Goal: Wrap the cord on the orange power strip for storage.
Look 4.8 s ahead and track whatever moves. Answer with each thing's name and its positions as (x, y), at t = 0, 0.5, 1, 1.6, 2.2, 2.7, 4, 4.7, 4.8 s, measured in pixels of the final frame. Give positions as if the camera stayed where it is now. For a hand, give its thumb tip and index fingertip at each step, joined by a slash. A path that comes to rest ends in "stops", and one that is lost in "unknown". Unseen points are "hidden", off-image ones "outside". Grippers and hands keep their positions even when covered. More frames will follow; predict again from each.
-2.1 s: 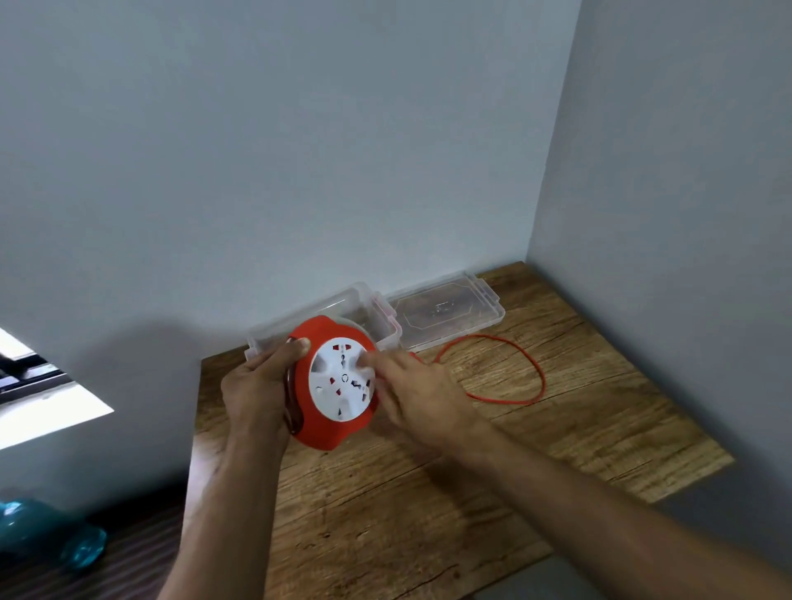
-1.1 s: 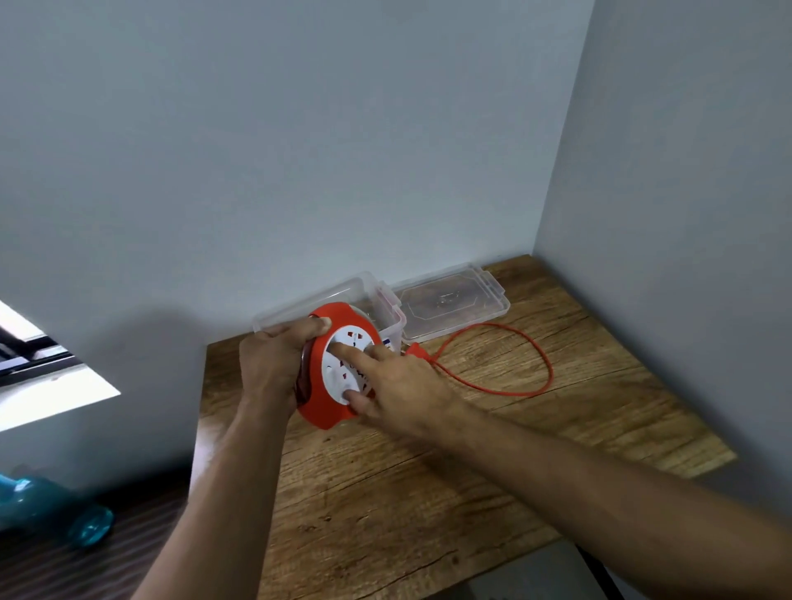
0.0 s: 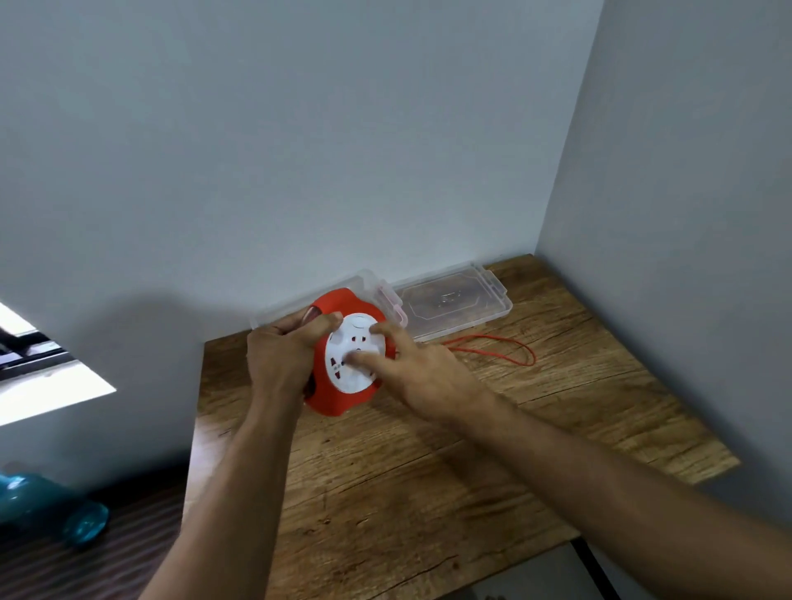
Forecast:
orange round power strip reel: (348, 353) (342, 375) (345, 373) (352, 364) (342, 364) (354, 369) (358, 371) (370, 375) (375, 375)
left hand: (337, 313)/(332, 314) (351, 329)/(343, 330) (355, 330)/(350, 327) (330, 329)/(324, 327) (314, 336)/(312, 331) (337, 338)/(328, 336) (340, 344)/(337, 339) (361, 347)/(358, 344) (366, 346)/(366, 345)
right hand: (378, 381)/(350, 345) (383, 390)/(341, 396) (372, 396)/(328, 383) (401, 347)/(392, 324) (481, 320)/(479, 325) (367, 379)/(364, 337) (387, 393)/(360, 362) (361, 386)/(378, 337) (361, 366)/(393, 348)

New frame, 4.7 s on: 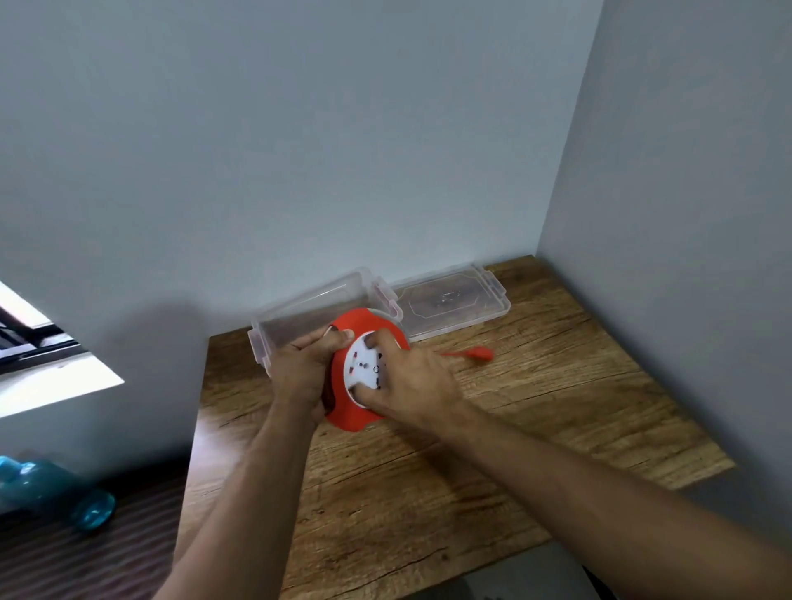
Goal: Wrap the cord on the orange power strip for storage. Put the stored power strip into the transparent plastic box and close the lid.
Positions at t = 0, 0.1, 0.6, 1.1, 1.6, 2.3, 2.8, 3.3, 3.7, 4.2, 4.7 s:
orange round power strip reel: (364, 369) (369, 368) (363, 386) (359, 395) (361, 395) (381, 409) (380, 396) (342, 367) (315, 344) (317, 327) (322, 328)
transparent plastic box: (324, 313) (324, 313) (324, 313) (324, 313) (324, 313) (324, 313) (324, 313) (345, 314) (349, 323) (362, 351) (352, 355)
left hand: (355, 341)/(353, 338) (360, 341)/(360, 339) (363, 347)/(357, 350) (370, 351)/(362, 353) (351, 360)/(349, 363) (352, 382)/(347, 380) (344, 375)/(348, 376) (294, 360)/(300, 357) (269, 336)/(273, 340) (275, 318)/(283, 328) (273, 325)/(275, 307)
right hand: (355, 379)/(373, 332) (356, 359)/(389, 344) (400, 406)/(360, 391) (405, 405)/(356, 410) (392, 416)/(343, 401) (397, 436)/(365, 426) (398, 356)/(387, 336) (393, 298)/(400, 308) (396, 319)/(396, 314) (405, 308)/(417, 293) (358, 319)/(363, 285)

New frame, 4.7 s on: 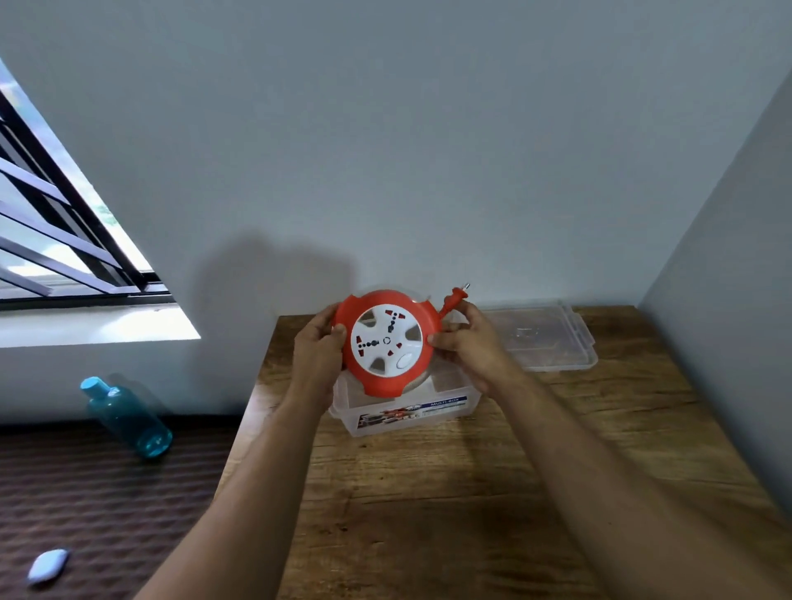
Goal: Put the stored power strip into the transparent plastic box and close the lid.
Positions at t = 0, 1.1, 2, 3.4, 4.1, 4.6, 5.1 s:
orange round power strip reel: (386, 341) (398, 369) stops
transparent plastic lid: (527, 336) (527, 336) (487, 236) (408, 356) stops
left hand: (339, 327)/(345, 308) (350, 344)/(363, 334) (352, 345)/(357, 331) (337, 367)/(325, 343) (341, 373)/(343, 377) (338, 372)/(341, 364) (336, 348)/(327, 355)
right hand: (424, 341)/(438, 306) (497, 347)/(493, 338) (503, 256)/(513, 266) (468, 344)/(484, 350) (474, 364)/(478, 366) (471, 361)/(476, 366) (481, 358)/(475, 359)

